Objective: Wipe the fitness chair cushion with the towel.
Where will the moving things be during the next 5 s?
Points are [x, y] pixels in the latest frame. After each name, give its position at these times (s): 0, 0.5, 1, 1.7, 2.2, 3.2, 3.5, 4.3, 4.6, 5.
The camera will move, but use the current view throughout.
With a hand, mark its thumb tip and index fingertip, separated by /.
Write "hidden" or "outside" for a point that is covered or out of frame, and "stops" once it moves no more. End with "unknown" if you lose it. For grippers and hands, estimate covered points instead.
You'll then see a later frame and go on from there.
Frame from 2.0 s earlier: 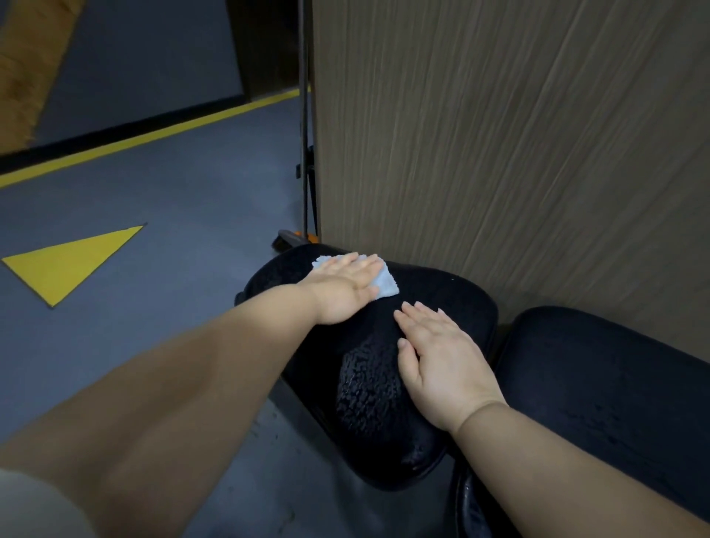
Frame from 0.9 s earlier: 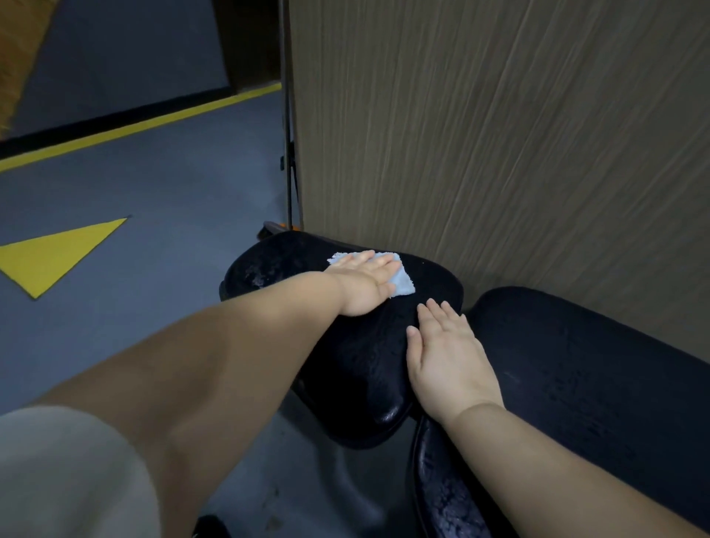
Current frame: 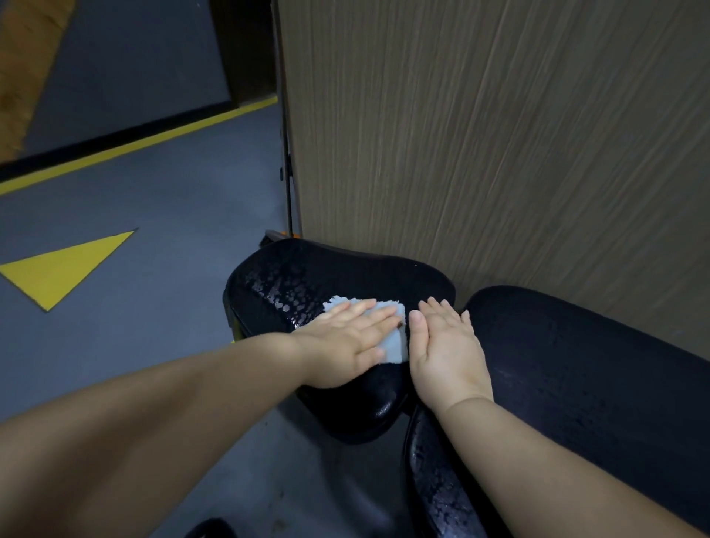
light blue towel: [372, 326] [422, 272] [404, 342] [393, 335] [398, 309] [409, 291] [416, 280] [420, 264] [420, 262] [394, 254]
left hand: [383, 345]/[399, 309] [421, 272]/[425, 256] [418, 364]/[441, 331] [358, 316]/[364, 287] [356, 318]/[366, 286] [359, 317]/[366, 286] [356, 317]/[365, 284] [355, 317]/[366, 279] [348, 294]/[349, 265] [338, 294]/[344, 262]
right hand: [412, 312]/[419, 301] [428, 313]/[428, 289] [448, 300]/[433, 290] [362, 338]/[408, 314] [396, 312]/[431, 292] [400, 291]/[440, 276] [407, 281]/[435, 265] [415, 259]/[430, 268] [423, 261]/[427, 269] [401, 242]/[412, 254]

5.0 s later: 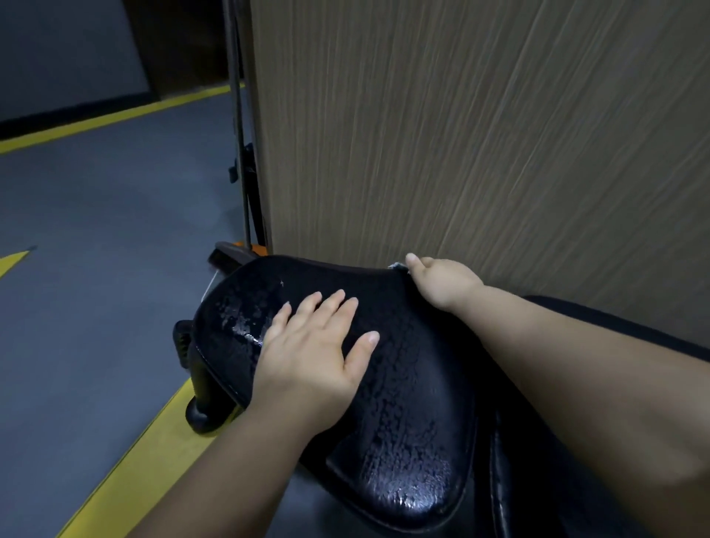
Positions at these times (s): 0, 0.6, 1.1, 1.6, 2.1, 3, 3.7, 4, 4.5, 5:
light blue towel: [399, 266] [429, 271] [337, 264] [392, 265] [418, 269] [388, 266] [309, 273] [311, 296] [326, 267] [277, 256]
left hand: [371, 332]/[356, 284] [367, 331]/[354, 286] [366, 328]/[353, 287] [365, 329]/[353, 289] [362, 329]/[352, 287] [362, 327]/[352, 288] [319, 317]/[312, 308] [316, 288]/[315, 255] [318, 262]/[321, 265] [269, 251]/[274, 261]
right hand: [412, 252]/[417, 265] [437, 264]/[444, 275] [341, 250]/[350, 261] [388, 244]/[406, 263] [425, 260]/[436, 273] [392, 255]/[405, 270] [309, 273]/[293, 273] [369, 277]/[339, 245] [347, 286]/[345, 261] [338, 289]/[345, 261]

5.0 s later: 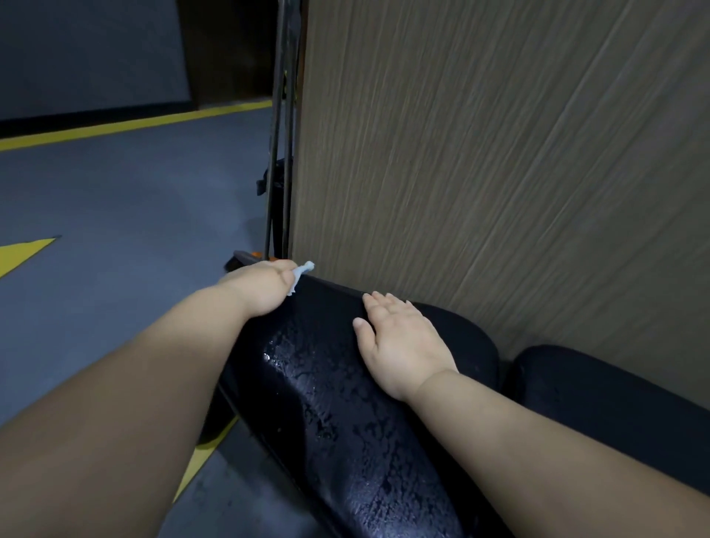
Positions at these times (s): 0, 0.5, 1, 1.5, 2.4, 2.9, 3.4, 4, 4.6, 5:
light blue towel: [297, 275] [315, 276] [309, 277] [268, 293] [231, 346] [235, 380] [219, 347] [216, 342] [226, 365] [259, 415]
left hand: [291, 269]/[293, 279] [314, 282]/[307, 282] [310, 271]/[319, 272] [265, 296]/[272, 267] [240, 355]/[217, 313] [258, 398]/[228, 348] [238, 357]/[204, 318] [231, 351]/[200, 310] [238, 381]/[248, 336] [262, 453]/[267, 408]

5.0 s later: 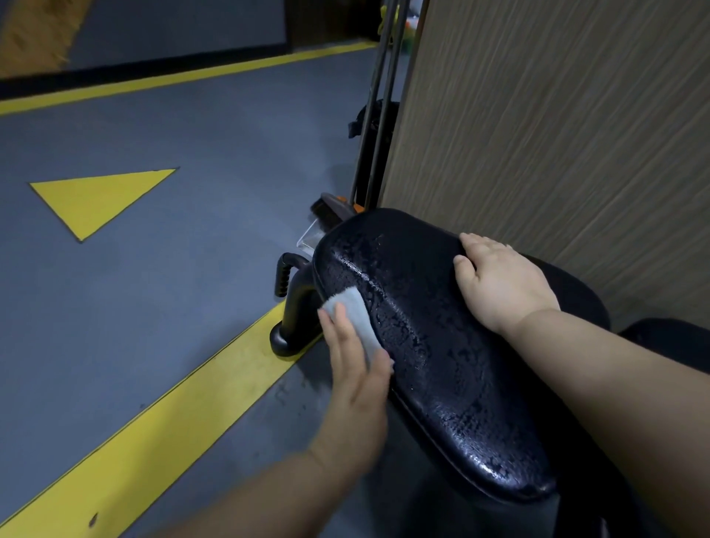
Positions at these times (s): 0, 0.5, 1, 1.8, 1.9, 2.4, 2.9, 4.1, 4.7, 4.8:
light blue towel: [357, 325] [350, 308] [371, 383] [402, 389] [384, 373] [443, 438] [484, 470] [543, 439] [563, 378] [560, 366]
left hand: [358, 356]/[364, 321] [388, 327]/[346, 273] [318, 321]/[349, 303] [386, 289]/[395, 248] [381, 287]/[395, 247] [386, 295]/[396, 255] [387, 295]/[394, 257] [419, 288]/[397, 254] [457, 290]/[435, 256] [456, 291]/[436, 258]
right hand: [461, 254]/[464, 230] [462, 253]/[465, 229] [356, 333]/[350, 279] [398, 425]/[438, 339] [383, 387]/[424, 294] [441, 499]/[479, 386] [483, 519]/[511, 392] [565, 518]/[506, 326] [526, 445]/[511, 332] [526, 394]/[509, 314]

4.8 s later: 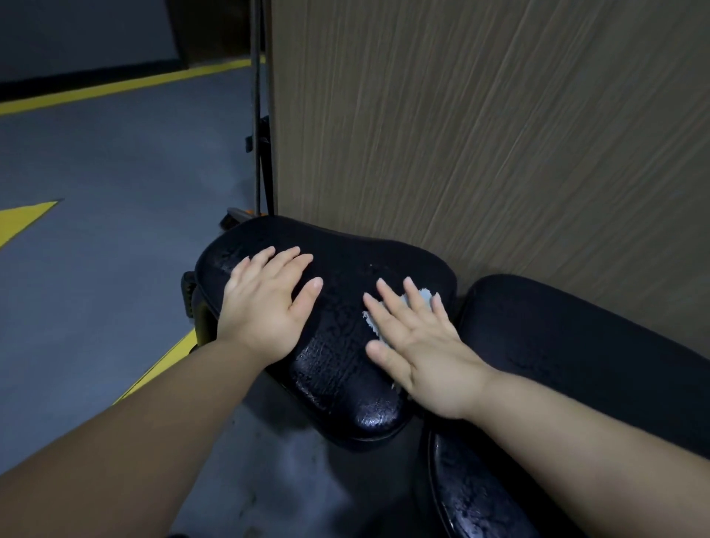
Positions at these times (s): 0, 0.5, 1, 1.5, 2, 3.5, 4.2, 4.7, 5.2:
light blue towel: [397, 322] [423, 275] [398, 279] [351, 329] [350, 328] [362, 266] [301, 286] [334, 322] [467, 402]
left hand: [315, 277]/[308, 252] [309, 272]/[307, 255] [301, 271]/[306, 254] [286, 264]/[306, 255] [386, 331]/[396, 281] [378, 244]/[385, 224] [346, 283]/[329, 241] [376, 317]/[379, 284] [530, 404]/[519, 361]
right hand: [367, 348]/[363, 289] [387, 283]/[398, 252] [378, 282]/[378, 249] [313, 348]/[304, 294] [414, 296]/[393, 263] [411, 293]/[397, 258] [410, 292]/[398, 258] [476, 360]/[476, 308] [612, 455]/[594, 398]

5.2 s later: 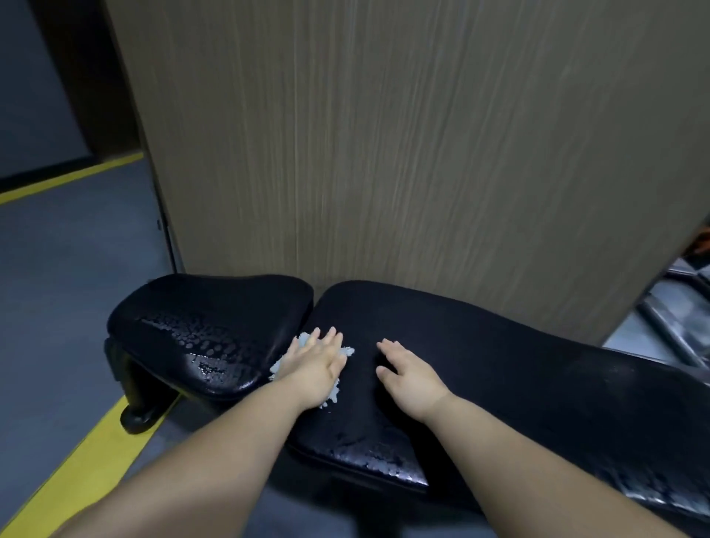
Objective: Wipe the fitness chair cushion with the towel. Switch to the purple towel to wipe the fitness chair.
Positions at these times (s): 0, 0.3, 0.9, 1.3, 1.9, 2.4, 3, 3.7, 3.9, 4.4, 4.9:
light blue towel: [313, 366] [344, 380] [419, 396] [453, 396] [542, 399] [605, 406] [686, 423] outside stops
left hand: [337, 351]/[339, 330] [382, 377]/[379, 346] [460, 407]/[450, 370] [493, 411]/[486, 374] [584, 420]/[575, 386] [649, 432]/[638, 396] outside outside outside stops
right hand: [379, 365]/[377, 339] [397, 382]/[386, 354] [469, 396]/[454, 373] [530, 417]/[522, 384] [603, 424]/[584, 393] [675, 440]/[653, 411] outside outside outside outside outside

